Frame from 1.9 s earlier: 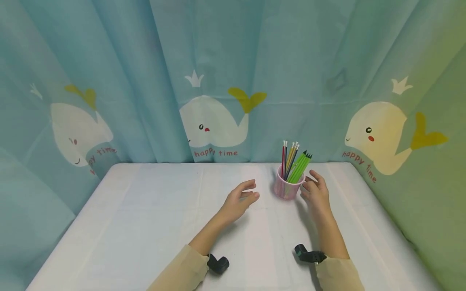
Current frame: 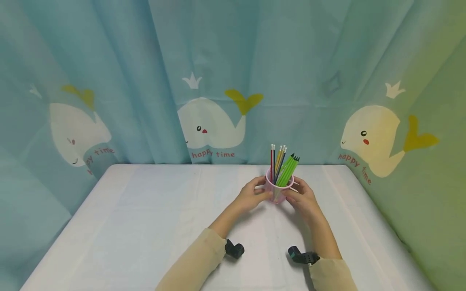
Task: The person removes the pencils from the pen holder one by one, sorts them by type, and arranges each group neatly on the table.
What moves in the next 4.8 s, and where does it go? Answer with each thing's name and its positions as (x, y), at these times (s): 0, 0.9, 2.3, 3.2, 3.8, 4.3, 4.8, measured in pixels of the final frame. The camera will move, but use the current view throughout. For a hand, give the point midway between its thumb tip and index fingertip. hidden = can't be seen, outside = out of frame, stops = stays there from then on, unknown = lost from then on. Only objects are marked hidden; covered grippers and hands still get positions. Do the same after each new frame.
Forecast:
pink pen holder with pencils: (278, 187) (263, 193) (246, 202) (236, 208) (231, 212) stops
left hand: (270, 185) (255, 189) (238, 199) (228, 205) (227, 209) stops
right hand: (287, 184) (271, 190) (253, 199) (243, 205) (238, 206) (244, 192) (241, 191)

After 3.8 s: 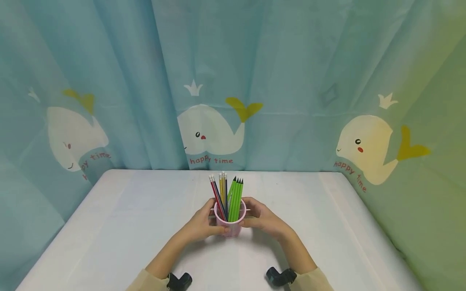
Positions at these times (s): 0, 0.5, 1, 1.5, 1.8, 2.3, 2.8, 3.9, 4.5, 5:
green pencil: hidden hidden (238, 201) (241, 199) (244, 194) (249, 190) (256, 186) (261, 193) (260, 200) (258, 205)
right hand: (237, 212) (243, 198) (240, 196) (243, 192) (248, 185) (253, 179) (262, 173) (265, 178) (262, 184) (259, 189)

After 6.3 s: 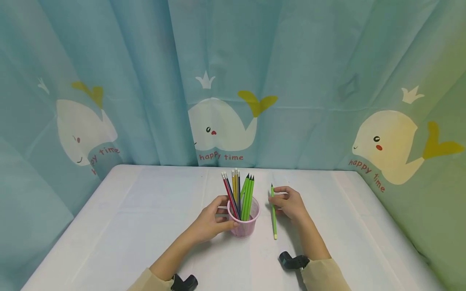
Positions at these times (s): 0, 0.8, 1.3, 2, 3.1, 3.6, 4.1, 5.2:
right hand: (272, 195) (272, 200) (271, 202) (267, 190) (252, 194) (252, 197) (253, 198) (256, 193)

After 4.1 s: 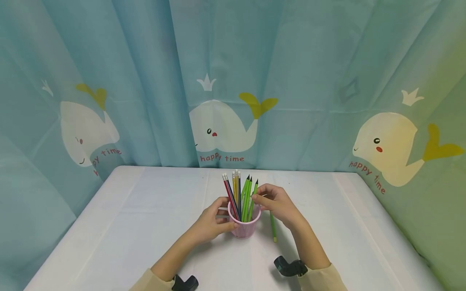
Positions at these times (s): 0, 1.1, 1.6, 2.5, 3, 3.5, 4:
green pencil: (253, 201) (256, 200) (257, 197) (264, 191) (267, 190) (274, 191) (279, 194)
right hand: (253, 199) (257, 194) (259, 191) (267, 182) (271, 177) (277, 176) (280, 178)

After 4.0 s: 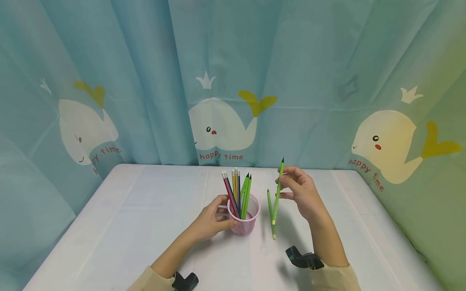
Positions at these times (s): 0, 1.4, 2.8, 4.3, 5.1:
green pencil: (278, 192) (283, 202) (280, 211) (277, 215) (277, 215)
right hand: (279, 176) (282, 186) (279, 195) (273, 191) (255, 188)

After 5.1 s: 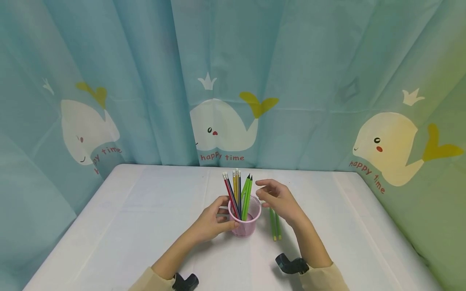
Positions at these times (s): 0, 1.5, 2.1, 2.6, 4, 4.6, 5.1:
green pencil: (248, 198) (255, 198) (258, 195) (261, 192) (288, 194) (293, 195) (289, 204)
right hand: (256, 190) (256, 191) (262, 188) (268, 184) (294, 174) (295, 177) (289, 186)

